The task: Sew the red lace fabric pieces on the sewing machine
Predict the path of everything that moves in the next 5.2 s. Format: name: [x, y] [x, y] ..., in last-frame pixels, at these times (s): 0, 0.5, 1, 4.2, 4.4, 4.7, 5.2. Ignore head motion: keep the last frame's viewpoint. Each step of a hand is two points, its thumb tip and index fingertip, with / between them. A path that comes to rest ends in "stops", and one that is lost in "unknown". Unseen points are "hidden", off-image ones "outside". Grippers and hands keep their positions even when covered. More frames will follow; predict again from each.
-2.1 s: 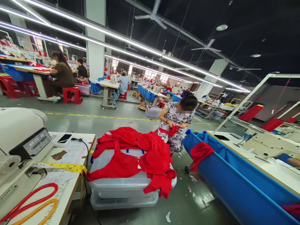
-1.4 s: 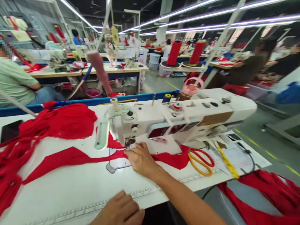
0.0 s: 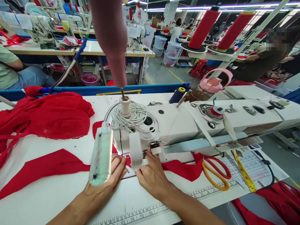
red lace bra fabric piece: [124, 159] [121, 157] [122, 157] hidden [121, 163] [112, 162] [116, 161]
left hand: [122, 168]/[125, 157] [117, 168]/[125, 157] [113, 169]/[125, 157] unknown
right hand: [135, 161]/[138, 166] [133, 170]/[129, 171] [132, 163]/[132, 162] unknown

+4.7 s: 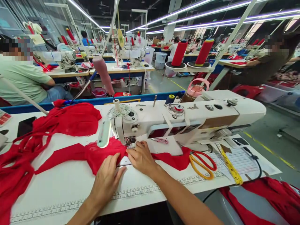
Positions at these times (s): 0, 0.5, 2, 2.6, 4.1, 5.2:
red lace bra fabric piece: [114, 150] [116, 150] [111, 147] [111, 147] [118, 147] [118, 145]
left hand: [125, 164]/[122, 156] [119, 150]/[120, 149] [115, 157]/[125, 152] [116, 156]/[125, 154] [121, 158]/[126, 151] [113, 156]/[122, 147]

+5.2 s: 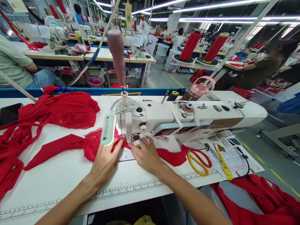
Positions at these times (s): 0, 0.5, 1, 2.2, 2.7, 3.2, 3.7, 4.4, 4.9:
red lace bra fabric piece: [118, 140] [118, 142] [119, 139] [119, 142] [119, 143] [119, 145] [121, 143] [120, 144] [122, 146]
left hand: [113, 151]/[123, 142] [108, 148]/[115, 150] [118, 144]/[119, 147] [116, 150]/[125, 147] [118, 154]/[127, 149] [115, 153]/[126, 148] [118, 147]/[124, 145] [117, 148]/[126, 145] [110, 152]/[122, 150]
right hand: [135, 147]/[131, 144] [143, 186]/[145, 179] [134, 155]/[125, 154] [136, 158]/[126, 157] [136, 157]/[126, 156] [137, 158]/[126, 155] [137, 160]/[125, 158] [139, 159]/[128, 158] [156, 174]/[156, 183]

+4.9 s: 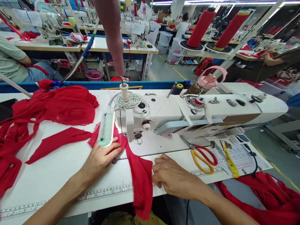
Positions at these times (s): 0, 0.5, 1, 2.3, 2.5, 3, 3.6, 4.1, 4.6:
red lace bra fabric piece: [123, 144] [122, 143] [122, 144] [119, 142] [118, 140] [119, 143] [117, 141] [116, 137] [115, 137]
left hand: [109, 151]/[122, 148] [115, 149]/[126, 149] [115, 146]/[126, 145] [122, 150]/[127, 147] [122, 149]/[127, 146] [119, 147]/[126, 144] [121, 150]/[127, 146] [120, 148]/[127, 146] [120, 149]/[128, 149]
right hand: [159, 173]/[158, 183] [136, 158]/[127, 158] [137, 157]/[127, 155] [140, 161]/[126, 160] [141, 159]/[127, 158] [138, 160]/[122, 156] [137, 160]/[125, 158] stops

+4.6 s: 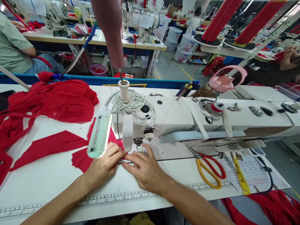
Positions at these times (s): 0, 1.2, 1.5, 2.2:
red lace bra fabric piece: [112, 139] [110, 138] [112, 139] [89, 135]
left hand: [118, 153]/[126, 153] [118, 153]/[125, 151] [110, 157]/[123, 151] [109, 147]/[121, 141]
right hand: [135, 165]/[123, 163] [137, 153]/[130, 151] [134, 153]/[128, 152] [140, 142]/[137, 144]

